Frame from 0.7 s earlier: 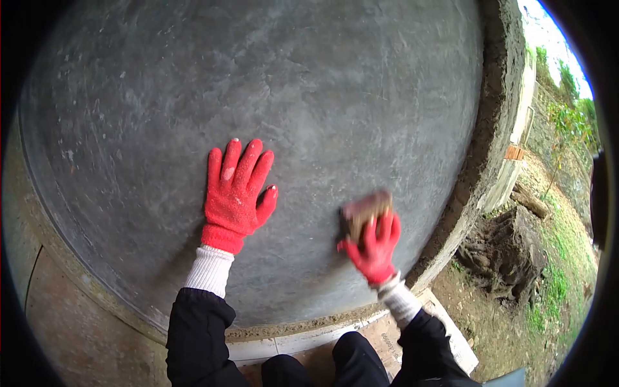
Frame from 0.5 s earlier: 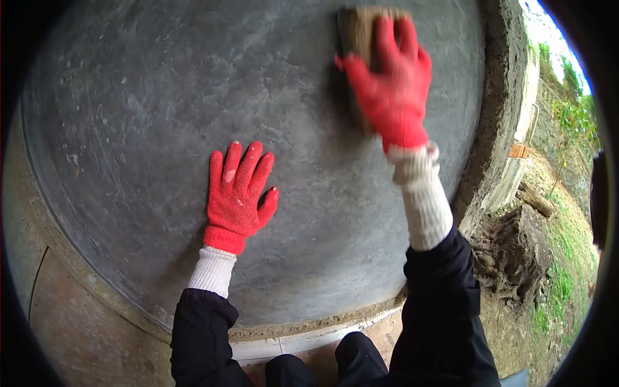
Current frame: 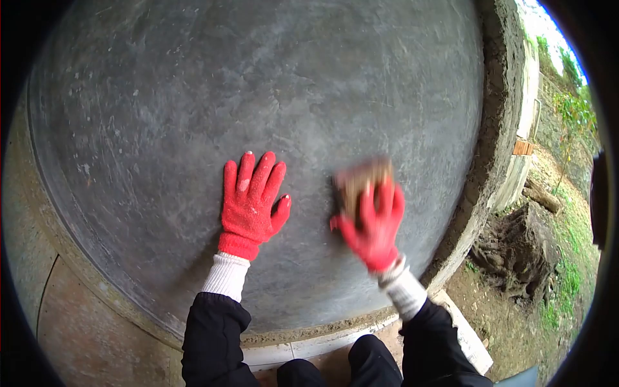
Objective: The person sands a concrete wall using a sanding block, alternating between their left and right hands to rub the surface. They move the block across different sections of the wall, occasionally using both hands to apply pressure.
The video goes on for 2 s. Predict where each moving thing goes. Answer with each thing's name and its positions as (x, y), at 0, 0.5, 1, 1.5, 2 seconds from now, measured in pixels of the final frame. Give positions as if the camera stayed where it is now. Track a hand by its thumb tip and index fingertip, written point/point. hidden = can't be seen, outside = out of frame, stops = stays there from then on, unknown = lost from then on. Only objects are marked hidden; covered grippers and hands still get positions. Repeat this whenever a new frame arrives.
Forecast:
wooden sanding block with sandpaper: (366, 195) (359, 241) (355, 168) (340, 87) (334, 219)
left hand: (284, 196)/(279, 164) (283, 194)/(275, 163) (279, 195)/(270, 163) (282, 204)/(269, 168) (360, 238)/(343, 221)
right hand: (341, 215)/(367, 184) (338, 249)/(360, 226) (328, 187)/(357, 151) (306, 105)/(334, 58) (352, 248)/(348, 222)

